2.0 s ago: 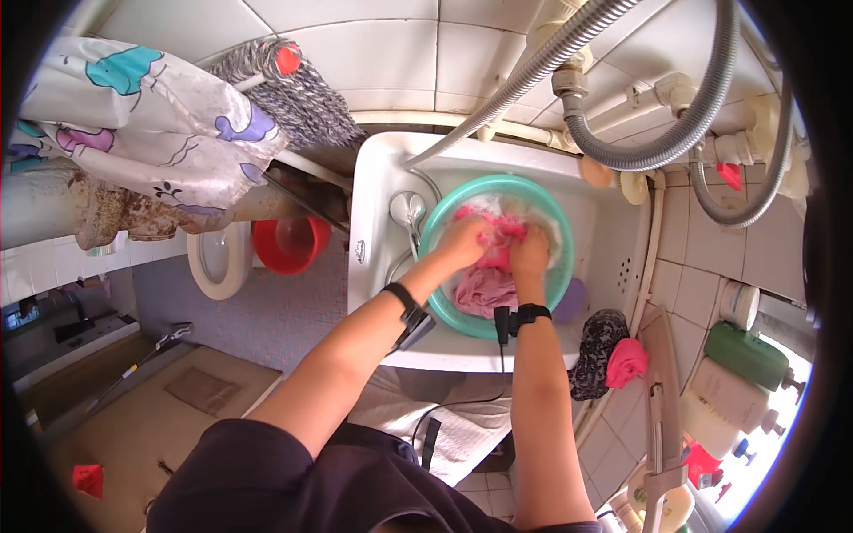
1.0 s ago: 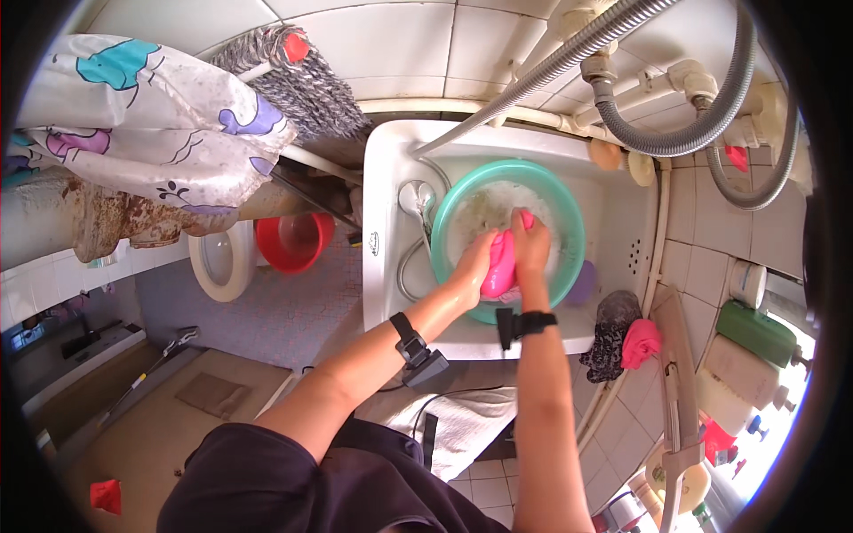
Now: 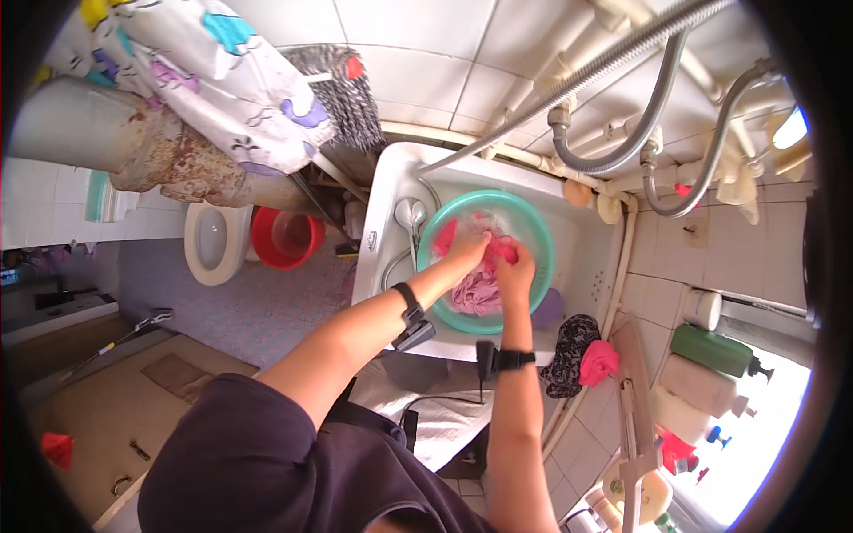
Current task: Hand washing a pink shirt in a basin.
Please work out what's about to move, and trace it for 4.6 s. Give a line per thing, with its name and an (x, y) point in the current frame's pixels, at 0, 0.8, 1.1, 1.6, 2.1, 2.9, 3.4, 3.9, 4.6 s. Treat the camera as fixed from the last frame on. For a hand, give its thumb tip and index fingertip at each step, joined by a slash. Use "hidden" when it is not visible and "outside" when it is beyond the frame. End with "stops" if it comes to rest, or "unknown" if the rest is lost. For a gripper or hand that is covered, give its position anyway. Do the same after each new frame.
bright pink garment: (490, 249) (503, 301) (524, 293) (517, 292) (511, 281) (471, 314) (507, 320) (607, 358) (605, 359)
left hand: (489, 239)/(492, 233) (525, 290)/(530, 286) (535, 287)/(529, 262) (539, 313)/(535, 314) (503, 299)/(499, 298) (456, 330)/(472, 309) (517, 292)/(517, 289) (590, 344)/(585, 329) (455, 296)/(460, 272)
right hand: (498, 256)/(500, 246) (541, 271)/(525, 261) (544, 289)/(529, 274) (540, 246)/(538, 250) (524, 251)/(521, 259) (457, 330)/(488, 305) (501, 358)/(520, 347) (578, 390)/(599, 387) (546, 369)/(570, 360)

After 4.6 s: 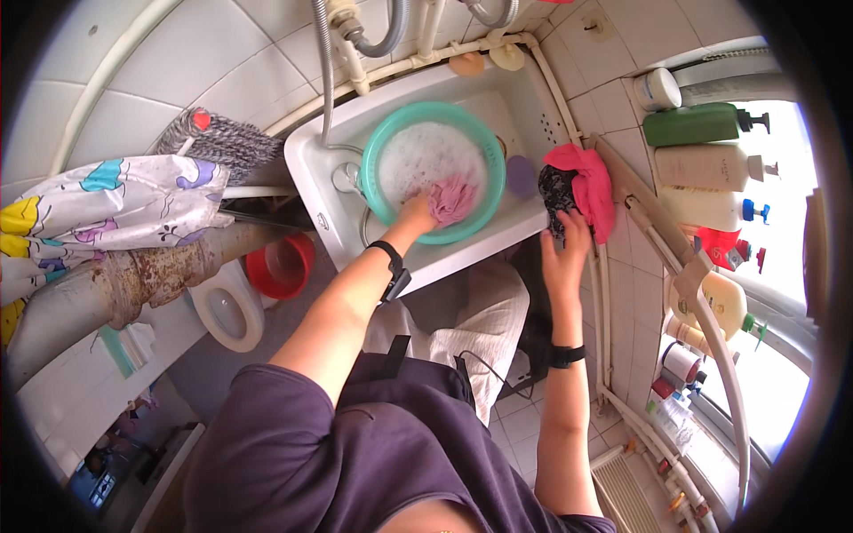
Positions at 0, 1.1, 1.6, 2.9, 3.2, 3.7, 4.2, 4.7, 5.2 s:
light pink shirt: (449, 200) (424, 180) (401, 166) (419, 176) (430, 172) (453, 191) (428, 186) (417, 205) (385, 196)
left hand: (438, 220)/(430, 197) (421, 159)/(404, 155) (351, 130)/(341, 126) (347, 114)/(350, 116) (351, 134)/(380, 135) (383, 191)/(402, 179) (364, 163)/(371, 165) (347, 144)/(362, 149) (371, 146)/(408, 146)
right hand: (548, 234)/(564, 213) (444, 190)/(441, 183) (479, 167)/(473, 175) (512, 188)/(496, 172) (534, 175)/(513, 155) (554, 152)/(526, 138) (504, 188)/(506, 168) (515, 213)/(504, 223) (428, 254)/(427, 248)

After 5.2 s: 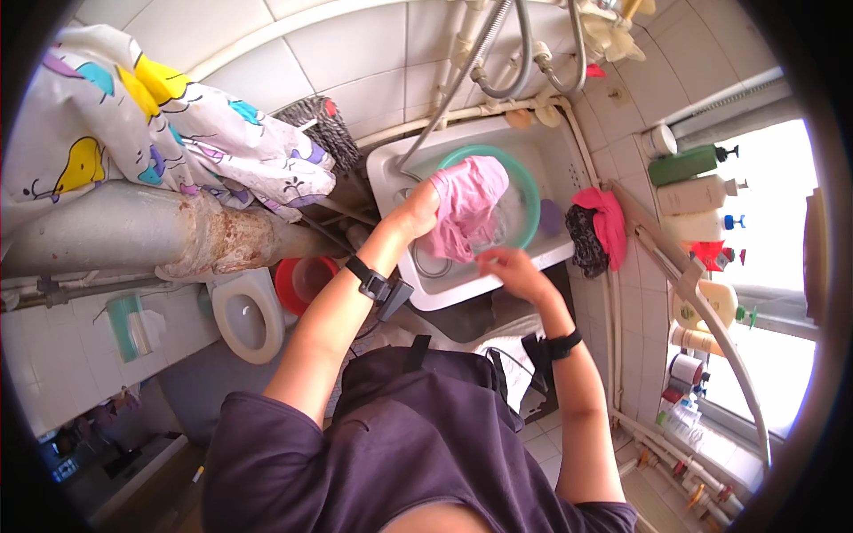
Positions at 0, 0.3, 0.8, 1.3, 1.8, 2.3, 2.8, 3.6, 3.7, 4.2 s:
light pink shirt: (465, 204) (473, 213) (484, 213) (486, 210) (477, 215) (480, 182) (482, 172) (516, 216) (513, 202) (486, 210)
left hand: (461, 163)/(484, 169) (482, 187)/(494, 184) (484, 226)/(502, 180) (464, 216)/(477, 195) (511, 190)/(497, 189) (502, 125)/(511, 128) (409, 107)/(404, 105) (432, 195)/(428, 192) (443, 190)/(443, 188) (475, 215)/(469, 187)
right hand: (484, 262)/(481, 259) (504, 217)/(499, 201) (514, 202)/(501, 207) (535, 193)/(529, 193) (523, 175)/(513, 174) (476, 242)/(477, 233) (594, 201)/(586, 195) (600, 211)/(602, 208) (601, 189)/(596, 185) (485, 191)/(487, 171)

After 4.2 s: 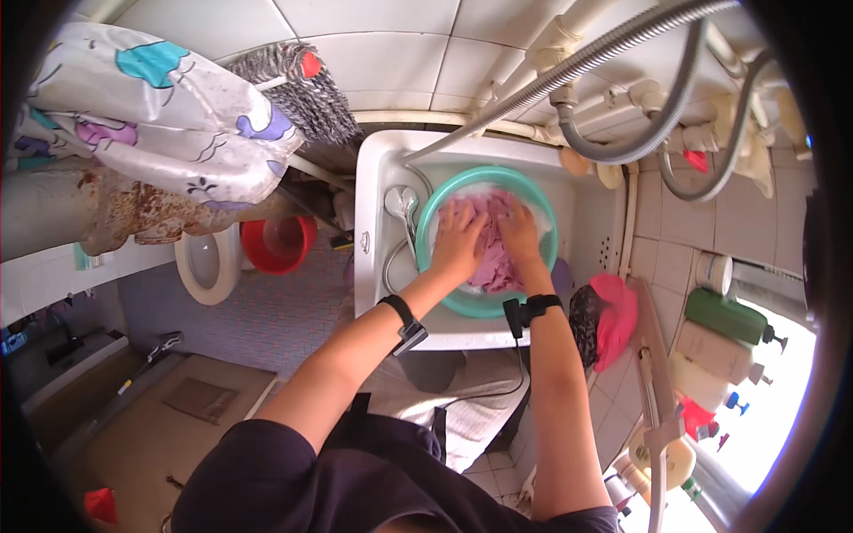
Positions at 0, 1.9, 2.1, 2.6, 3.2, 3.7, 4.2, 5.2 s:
light pink shirt: (490, 243) (460, 221) (511, 256) (500, 230) (479, 251) (472, 238) (469, 228) (484, 272)
left hand: (476, 246)/(482, 211) (499, 230)/(509, 236) (517, 218)/(521, 227) (499, 240)/(496, 213) (466, 212)/(476, 221) (469, 230)/(477, 238) (459, 218)/(443, 210) (474, 240)/(483, 251)
right hand: (499, 219)/(511, 196) (510, 240)/(501, 250) (536, 229)/(525, 232) (508, 219)/(510, 208) (489, 256)/(479, 249) (467, 244)/(468, 250) (494, 226)/(514, 214) (501, 246)/(503, 254)

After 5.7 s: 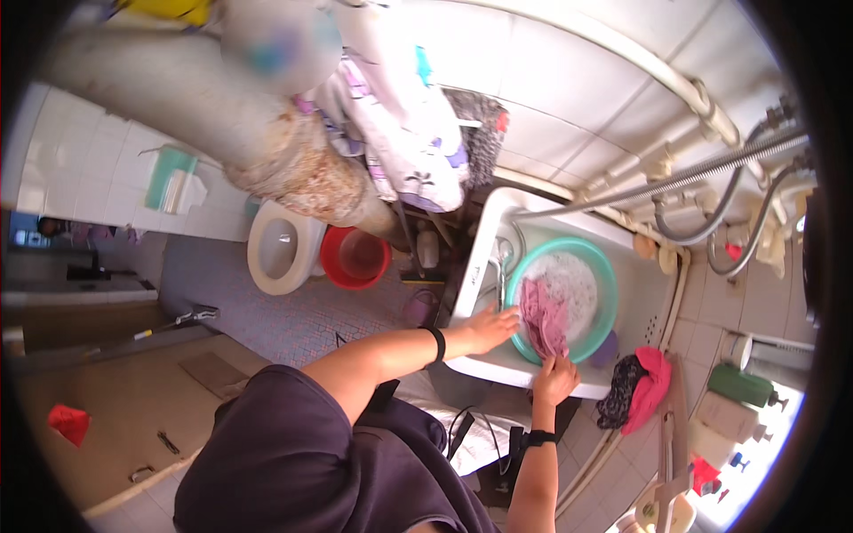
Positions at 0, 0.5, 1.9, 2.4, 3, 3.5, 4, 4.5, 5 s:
light pink shirt: (544, 318) (544, 316) (545, 317) (543, 315) (543, 311) (564, 302) (572, 297) (625, 307) (641, 313)
pale pink garment with dark trim: hidden hidden hidden hidden hidden (541, 324) (544, 321) (557, 325) (559, 326)
left hand: (499, 340)/(516, 328) (501, 340)/(515, 327) (489, 346)/(514, 326) (491, 342)/(516, 324) (493, 335)/(512, 327) (511, 332)/(510, 328) (521, 334)/(522, 323) (545, 315)/(555, 291) (546, 329)/(555, 305)
right hand: (554, 360)/(554, 363) (556, 353)/(557, 359) (552, 354)/(553, 357) (554, 352)/(555, 356) (557, 345)/(554, 352) (598, 289)/(590, 291) (598, 289)/(593, 291) (659, 296)/(652, 295) (678, 299)/(671, 297)

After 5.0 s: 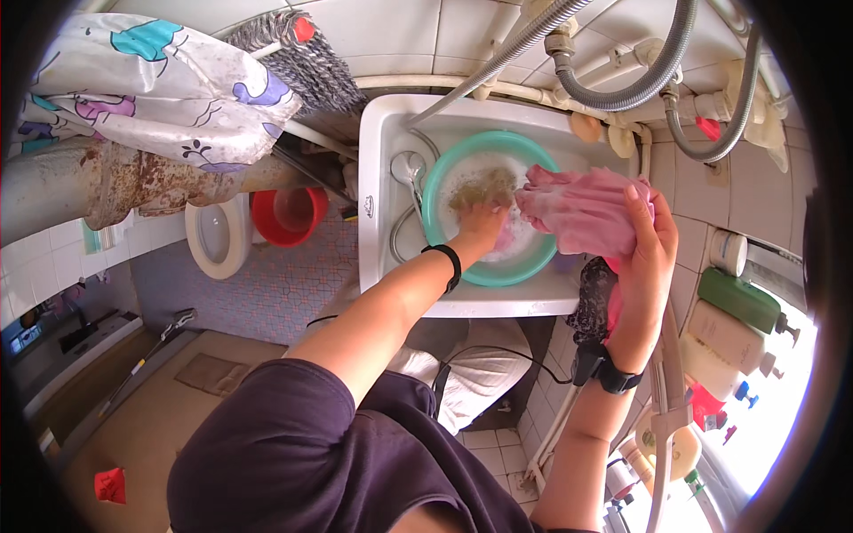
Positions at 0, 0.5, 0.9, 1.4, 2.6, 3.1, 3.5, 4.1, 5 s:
light pink shirt: (586, 213) (524, 190) (489, 205) (503, 222) (504, 198) (503, 208) (478, 188) (486, 205) (502, 204)
pale pink garment with dark trim: (504, 236) (497, 243) (484, 240) (484, 240) (484, 240) (484, 240) (484, 240) hidden hidden
left hand: (496, 239)/(499, 211) (489, 254)/(485, 242) (486, 185)/(462, 174) (499, 199)/(507, 202) (476, 183)/(493, 190) (486, 173)/(507, 182) (468, 177)/(476, 183) (488, 189)/(495, 190) (490, 193)/(497, 197)
right hand: (637, 190)/(627, 187) (570, 181)/(566, 183) (504, 196)/(521, 193) (500, 203)/(510, 199) (483, 185)/(494, 187) (525, 183)/(518, 187) (467, 198)/(483, 195) (486, 199)/(490, 221) (489, 198)/(498, 203)

